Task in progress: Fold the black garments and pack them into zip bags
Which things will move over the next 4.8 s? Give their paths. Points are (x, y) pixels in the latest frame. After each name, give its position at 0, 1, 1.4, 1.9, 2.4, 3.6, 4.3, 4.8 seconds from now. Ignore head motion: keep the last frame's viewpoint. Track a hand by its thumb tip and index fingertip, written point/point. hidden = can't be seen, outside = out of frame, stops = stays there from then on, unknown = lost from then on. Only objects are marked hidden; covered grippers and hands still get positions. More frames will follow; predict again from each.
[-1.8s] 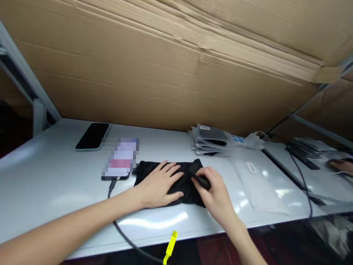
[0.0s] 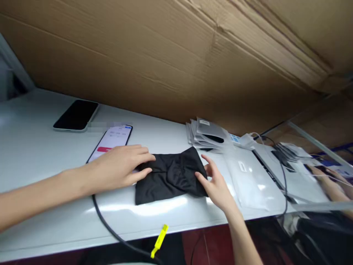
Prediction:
black garment: (171, 177) (165, 178) (167, 183) (182, 179) (195, 198) (183, 213) (174, 226) (167, 241)
frosted zip bag with label: (248, 183) (248, 183) (248, 183) (248, 183) (248, 183) (213, 196) (199, 195) (192, 191)
left hand: (153, 168)/(156, 163) (161, 168)/(160, 158) (167, 174)/(173, 161) (177, 181)/(174, 173) (202, 198)/(202, 189) (194, 188)/(197, 201) (191, 209)/(199, 193) (197, 199)/(198, 218)
right hand: (199, 170)/(201, 155) (173, 175)/(170, 168) (181, 170)/(173, 166) (191, 177)/(186, 167) (202, 178)/(202, 179) (211, 195)/(209, 199) (208, 198)/(205, 205) (194, 215)/(192, 225)

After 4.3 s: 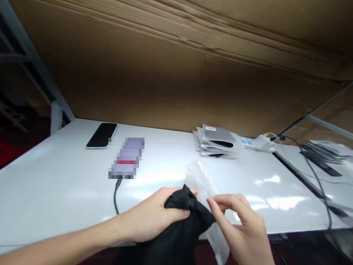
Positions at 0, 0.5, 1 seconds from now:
black garment: (179, 228) (175, 242) (186, 209)
frosted zip bag with label: (208, 202) (201, 199) (200, 172)
left hand: (194, 211)/(203, 197) (200, 203)/(204, 222) (192, 193)/(199, 183)
right hand: (211, 202)/(209, 208) (197, 217)/(196, 226) unknown

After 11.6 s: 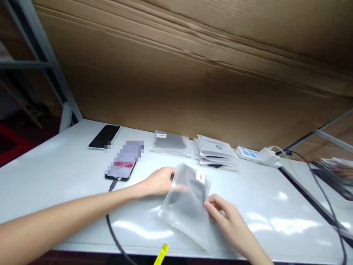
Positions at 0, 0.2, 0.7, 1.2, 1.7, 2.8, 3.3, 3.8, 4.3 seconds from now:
black garment: (190, 197) (188, 195) (158, 185) (163, 189) (183, 195) (181, 197) (174, 211) (175, 212) (176, 205)
frosted zip bag with label: (186, 205) (184, 204) (233, 209) (255, 214) stops
left hand: (189, 190)/(184, 186) (190, 192)/(194, 182) (160, 182)/(162, 176) (153, 185)/(156, 176) (151, 205)/(160, 203) (139, 195)/(151, 187) (138, 209)/(144, 207) (151, 190)/(153, 185) (161, 153)/(159, 148)
right hand: (206, 201)/(209, 214) (202, 202)/(206, 215) (249, 212)/(251, 217) (174, 217)/(179, 185) (212, 200)/(218, 193) (206, 204)/(208, 182) (217, 218)/(212, 202) (220, 171)/(218, 175) (216, 164)/(216, 165)

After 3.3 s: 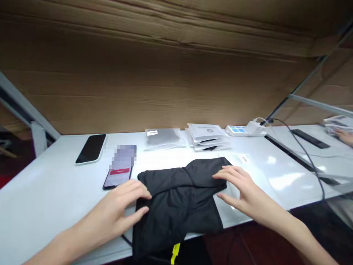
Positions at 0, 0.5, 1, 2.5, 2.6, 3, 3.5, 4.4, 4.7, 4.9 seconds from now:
black garment: (179, 200) (180, 201) (180, 194) (186, 198) (185, 197) (188, 185) (188, 181) (181, 188) (179, 186) (178, 184)
left hand: (143, 209)/(149, 206) (153, 187)/(154, 183) (154, 150)/(152, 146) unknown
right hand: (219, 195)/(212, 182) (214, 153)/(213, 156) (210, 147)/(210, 148) (221, 234)/(212, 227) (215, 216)/(211, 216) (233, 168)/(229, 166) (225, 177)/(226, 163) (213, 183)/(209, 162) (210, 190)/(198, 177) (205, 191)/(194, 184)

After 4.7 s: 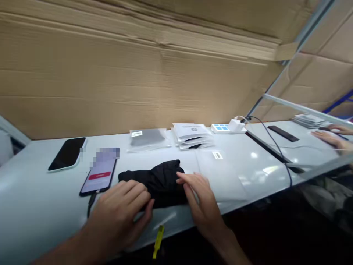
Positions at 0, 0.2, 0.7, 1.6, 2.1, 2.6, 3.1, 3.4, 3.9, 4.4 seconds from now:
black garment: (156, 185) (156, 184) (156, 193) (166, 187) (170, 180) (153, 191) (159, 189) (159, 186) (151, 193) (151, 204)
frosted zip bag with label: (222, 177) (222, 177) (222, 177) (222, 177) (222, 177) (222, 177) (222, 177) (222, 177) (222, 177) (185, 186)
left hand: (149, 201)/(147, 208) (151, 196)/(158, 185) (147, 214)/(152, 198) (159, 207)/(166, 189) (139, 190)/(145, 189) (138, 188)/(135, 179) (151, 186)/(150, 173) (150, 176)/(151, 170) (153, 174)/(160, 175) (151, 191)/(160, 194)
right hand: (186, 187)/(174, 176) (183, 188)/(173, 183) (173, 202)/(169, 178) (191, 178)/(193, 168) (192, 167)/(193, 155) (172, 173)/(172, 166) (165, 186)/(163, 172) (162, 192)/(159, 176) (198, 174)/(200, 159) (185, 187)/(183, 182)

